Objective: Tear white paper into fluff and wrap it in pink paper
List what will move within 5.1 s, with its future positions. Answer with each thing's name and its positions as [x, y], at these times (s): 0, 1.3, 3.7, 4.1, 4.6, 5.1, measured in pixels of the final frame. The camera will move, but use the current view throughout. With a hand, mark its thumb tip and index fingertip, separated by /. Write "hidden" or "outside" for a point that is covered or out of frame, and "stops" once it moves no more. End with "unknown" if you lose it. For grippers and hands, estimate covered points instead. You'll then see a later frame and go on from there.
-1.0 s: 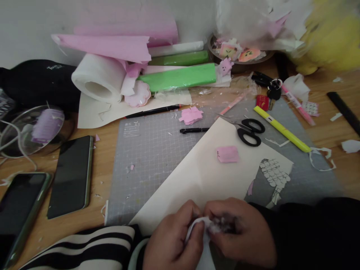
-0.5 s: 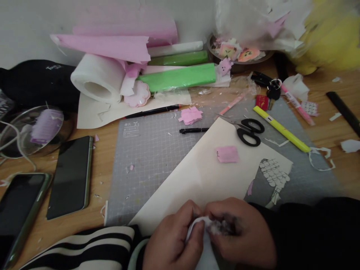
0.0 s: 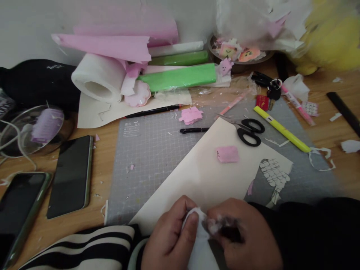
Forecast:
small pink paper pouch: [228, 154] [224, 147] [206, 222] [205, 219] [208, 222] [208, 224]
white tissue sheet: [201, 244] hidden [190, 228] [188, 225] [190, 228] [189, 228]
wad of white paper fluff: [220, 224] [253, 169] [251, 218] [249, 209] [230, 209] [217, 216]
right hand: [213, 236]/[214, 245] [236, 162]/[228, 157] [221, 218]/[227, 227] [255, 210]/[244, 227] [230, 207]/[221, 200] [226, 219]/[220, 221]

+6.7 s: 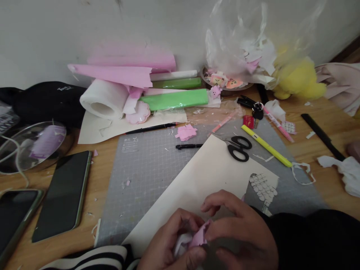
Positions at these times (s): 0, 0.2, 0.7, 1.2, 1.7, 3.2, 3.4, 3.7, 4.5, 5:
small pink paper pouch: [199, 237] [199, 238] [196, 236] [197, 235] [198, 236] [197, 236] [198, 236] [211, 200] [203, 190] [203, 190]
white tissue sheet: [182, 245] [182, 244] [182, 244] [182, 243] [182, 244] [182, 245] [183, 244] [185, 243] [193, 242] [194, 250]
right hand: [218, 254]/[207, 245] [216, 252]/[206, 241] [213, 245]/[204, 234] [211, 249]/[199, 241] [216, 244]/[205, 241] [214, 248]/[202, 240] [214, 242]/[203, 240] [219, 196]/[216, 199] [205, 241]/[202, 226] [210, 236]/[208, 240]

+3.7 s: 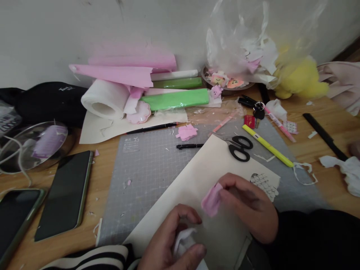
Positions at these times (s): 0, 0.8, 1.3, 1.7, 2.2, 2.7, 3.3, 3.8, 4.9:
small pink paper pouch: [211, 200] [204, 191] stops
white tissue sheet: [186, 243] [194, 242] [195, 250] [199, 252] [199, 254] [203, 258] [203, 261] [201, 259] [203, 264]
left hand: [201, 244]/[197, 225] [202, 242]/[194, 200] [189, 214]/[195, 207] [201, 235]/[201, 250] [196, 229]/[196, 250] [202, 235]/[200, 256] [203, 235]/[202, 256] [202, 234]/[201, 256] [203, 236]/[201, 261]
right hand: [220, 196]/[217, 199] [206, 241]/[202, 226] [211, 236]/[209, 240] [214, 247]/[218, 256] [207, 259]/[207, 250] [207, 254]/[208, 251] [208, 254]/[205, 251] [204, 257]/[204, 249] [214, 258]/[213, 255]

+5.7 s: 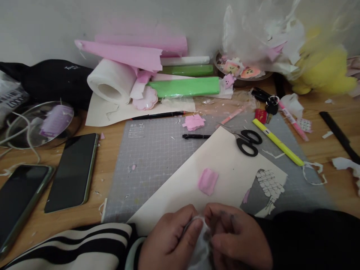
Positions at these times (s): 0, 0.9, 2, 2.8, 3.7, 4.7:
left hand: [202, 220]/[196, 243] [202, 219]/[195, 241] [205, 227]/[205, 240] [203, 225]/[202, 238] [202, 221]/[200, 231] [204, 226]/[205, 235]
right hand: [212, 242]/[207, 235] [215, 229]/[212, 224] [207, 244]/[206, 244] [205, 248]/[207, 243] [215, 240]/[217, 239] [219, 241]/[209, 237]

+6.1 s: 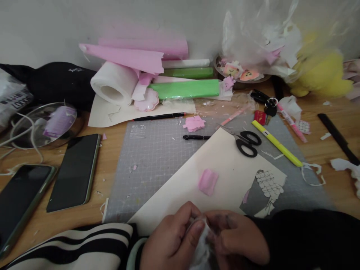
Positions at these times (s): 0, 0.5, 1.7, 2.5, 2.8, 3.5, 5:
right hand: [212, 247]/[210, 243] [210, 245]/[203, 242] [218, 247]/[212, 247] [217, 246]/[207, 247] [215, 251]/[209, 247] [219, 251]/[207, 250] [210, 244]/[201, 237]

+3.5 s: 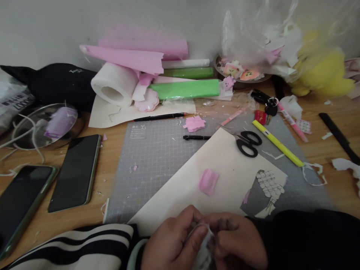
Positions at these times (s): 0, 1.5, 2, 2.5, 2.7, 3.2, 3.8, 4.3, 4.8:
left hand: [204, 226]/[203, 238] [204, 226]/[203, 237] [202, 222]/[202, 234] [204, 227]/[203, 240] [200, 218]/[200, 229] [202, 222]/[202, 233] [206, 230]/[204, 244] [202, 224]/[202, 235] [203, 225]/[203, 237]
right hand: [219, 251]/[207, 249] [210, 243]/[201, 237] [212, 251]/[203, 239] [220, 250]/[208, 247] [218, 257]/[209, 249] [215, 250]/[206, 243] [215, 249]/[202, 238] [218, 247]/[211, 242] [217, 257]/[211, 250]

